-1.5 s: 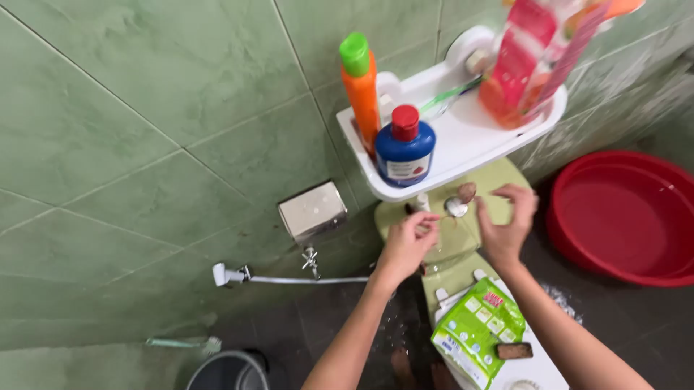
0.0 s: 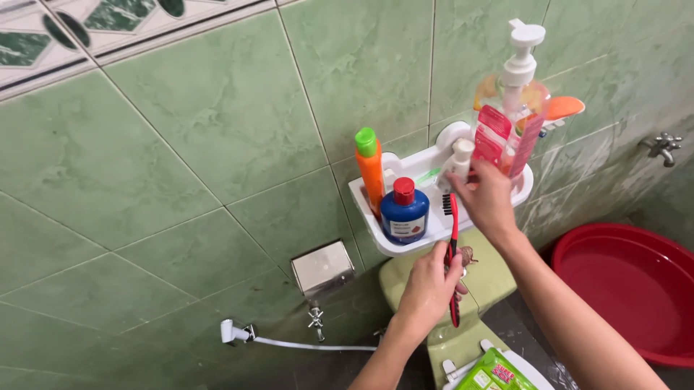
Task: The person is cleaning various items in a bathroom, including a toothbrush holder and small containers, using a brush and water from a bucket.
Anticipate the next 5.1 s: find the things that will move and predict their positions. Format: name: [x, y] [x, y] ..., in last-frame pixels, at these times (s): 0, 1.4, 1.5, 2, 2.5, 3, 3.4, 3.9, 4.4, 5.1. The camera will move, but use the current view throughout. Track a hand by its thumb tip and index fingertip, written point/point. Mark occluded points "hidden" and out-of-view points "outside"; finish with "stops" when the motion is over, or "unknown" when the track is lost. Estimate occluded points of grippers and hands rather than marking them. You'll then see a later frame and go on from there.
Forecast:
red and black toothbrush: [453, 256] [430, 307] [434, 308] [443, 260] [441, 250] [445, 261] [483, 284] [533, 304] [444, 381] outside
small white bottle: [457, 166] [443, 220] [443, 220] [443, 220] [445, 183] stops
small translucent pink clip: [467, 256] [490, 253] [511, 240] [460, 176] [465, 177] [470, 179] stops
left hand: [462, 258]/[456, 261] [438, 306]/[435, 313] [439, 309]/[436, 313] [444, 270]/[447, 279] [446, 258]/[448, 267] [451, 271]/[454, 278] [489, 293]/[495, 301] [538, 311]/[542, 303] outside/[431, 380] outside
right hand: [450, 175]/[461, 165] [486, 262]/[495, 247] [501, 247]/[521, 232] [471, 247]/[444, 217] [441, 197]/[453, 174] [441, 205]/[456, 170] [494, 241]/[509, 207] [547, 333]/[532, 303] outside/[439, 387] outside

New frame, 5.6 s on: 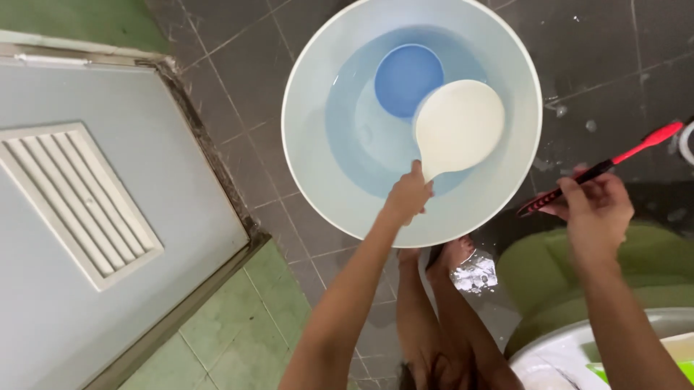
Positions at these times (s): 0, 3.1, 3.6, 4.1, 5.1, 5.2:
white water dipper: [458, 128] outside hidden hidden outside outside
left hand: [430, 184]/[422, 175] outside unknown

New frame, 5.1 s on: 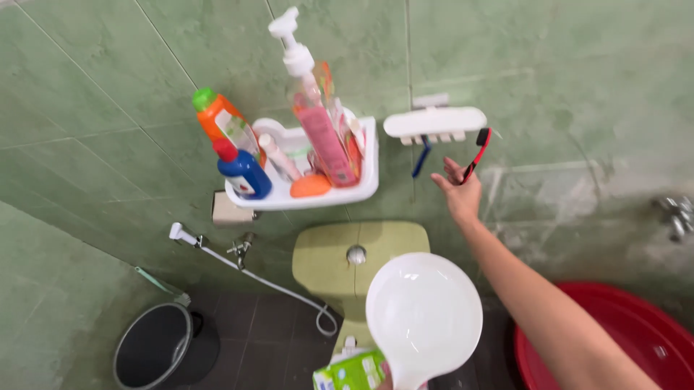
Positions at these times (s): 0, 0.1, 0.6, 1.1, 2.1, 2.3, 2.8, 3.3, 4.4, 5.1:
red and black toothbrush: [472, 167] [454, 164] [415, 233] [454, 235] [514, 137] [509, 137] [500, 166] [485, 149] [469, 146] [482, 130]
white water dipper: [423, 316] [411, 316] [385, 328] [427, 282] [457, 130] [448, 130] [460, 187] [443, 184] [431, 215] [450, 217]
blue disposable razor: [422, 158] [422, 164] [395, 234] [393, 243] [388, 259] stops
left hand: [409, 367]/[411, 349] [407, 374]/[407, 355] outside/[404, 389] [436, 356]/[439, 338] [439, 118]/[441, 125] [428, 127]/[430, 136] [435, 231]/[453, 235] [434, 241]/[444, 244] [437, 275]/[392, 236] [429, 251]/[406, 213]
right hand: [436, 176]/[458, 181] [422, 171]/[443, 175] [402, 243]/[421, 246] [459, 236]/[460, 244] [530, 149]/[513, 144] [530, 151]/[508, 143] [527, 163]/[500, 156] [510, 155]/[488, 148] [481, 148]/[474, 147] [496, 146]/[484, 140]

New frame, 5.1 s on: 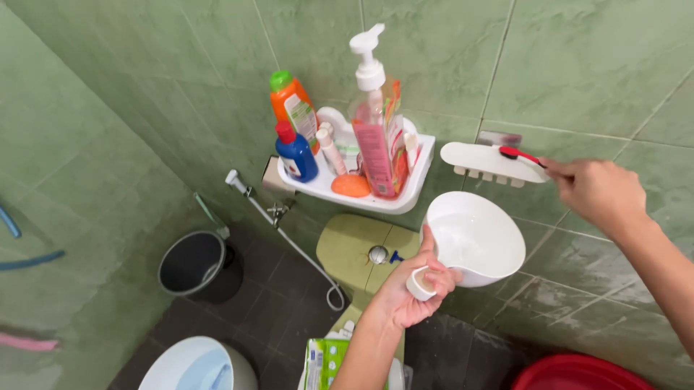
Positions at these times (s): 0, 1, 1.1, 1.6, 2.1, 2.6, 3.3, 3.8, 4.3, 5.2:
red and black toothbrush: [544, 165] [503, 157] [489, 161] [493, 154] [534, 184] [505, 248] [551, 218] [579, 188] [549, 181] [495, 170]
white water dipper: [471, 241] [452, 244] [448, 240] [441, 231] [375, 283] [329, 239] [346, 228] [373, 215] stops
left hand: [439, 266]/[431, 222] [425, 257]/[417, 214] [422, 258]/[414, 217] [415, 265]/[409, 221] [353, 317]/[358, 293] [341, 281]/[328, 257] [349, 274]/[341, 265] [461, 187]/[442, 183] [458, 183]/[462, 179] [460, 187]/[445, 176]
right hand: [554, 185]/[543, 175] [509, 168]/[498, 158] [504, 170]/[491, 162] [499, 164]/[491, 156] [537, 192]/[535, 182] [505, 255]/[505, 240] [557, 232]/[560, 215] [590, 197]/[581, 187] [558, 189]/[547, 179] [511, 177]/[500, 165]

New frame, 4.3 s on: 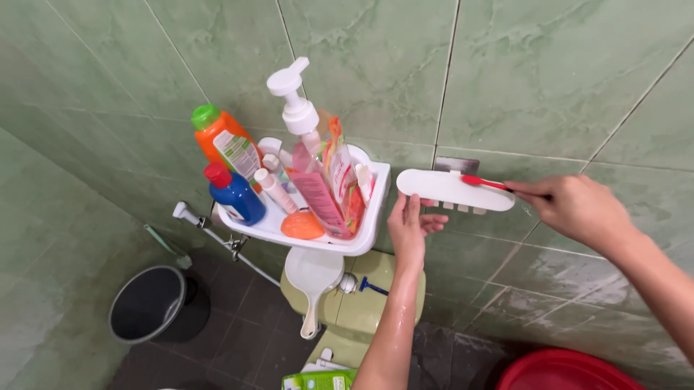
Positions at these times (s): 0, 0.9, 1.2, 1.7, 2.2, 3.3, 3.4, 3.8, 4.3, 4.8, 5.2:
red and black toothbrush: [510, 188] [452, 180] [447, 195] [469, 207] [506, 201] [450, 204] [437, 206] [440, 210] [461, 208] [574, 227] [534, 193]
left hand: [414, 197]/[420, 189] [418, 201]/[402, 187] [417, 200]/[404, 186] [414, 198]/[413, 189] [415, 192]/[416, 188] [421, 190]/[421, 183] [420, 190]/[423, 184] [416, 203]/[420, 187] [415, 206]/[420, 187] [428, 213]/[423, 195] [436, 220]/[429, 202]
right hand: [520, 198]/[507, 186] [470, 188]/[456, 174] [466, 199]/[451, 190] [492, 205]/[483, 193] [517, 209]/[514, 198] [452, 213]/[451, 203] [451, 211]/[450, 201] [456, 214]/[453, 203] [476, 214]/[474, 205] [574, 231]/[576, 224] [543, 203]/[544, 194]

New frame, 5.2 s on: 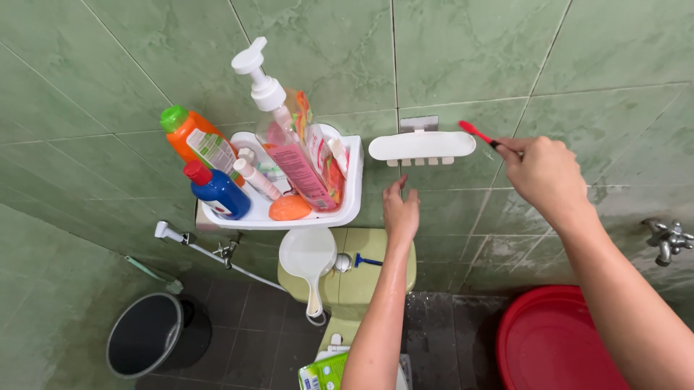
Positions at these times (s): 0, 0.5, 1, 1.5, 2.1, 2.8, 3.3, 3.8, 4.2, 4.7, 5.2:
red and black toothbrush: [494, 144] [418, 146] [408, 138] [511, 176] [454, 281] [524, 199] [516, 166] [533, 182] [527, 245] [485, 303] [462, 280]
white water dipper: [308, 253] [308, 253] [308, 253] [308, 253] [300, 249] [433, 235] [438, 127] [493, 149] [516, 296] [490, 349] [476, 293]
left hand: [413, 190]/[404, 175] [393, 162]/[384, 167] [392, 173]/[390, 173] [391, 227]/[386, 222] [321, 272]/[325, 275] [390, 285]/[386, 291] [400, 105]/[401, 108] [410, 179]/[417, 188] [493, 343]/[473, 330] [477, 369]/[493, 368] [445, 297]/[476, 299]
right hand: [503, 151]/[503, 143] [434, 150]/[426, 145] [420, 139]/[419, 135] [518, 188]/[525, 206] [460, 282]/[452, 286] [533, 213]/[517, 213] [527, 176]/[510, 179] [526, 192]/[523, 206] [507, 262]/[517, 263] [505, 326]/[498, 317] [476, 288]/[471, 281]

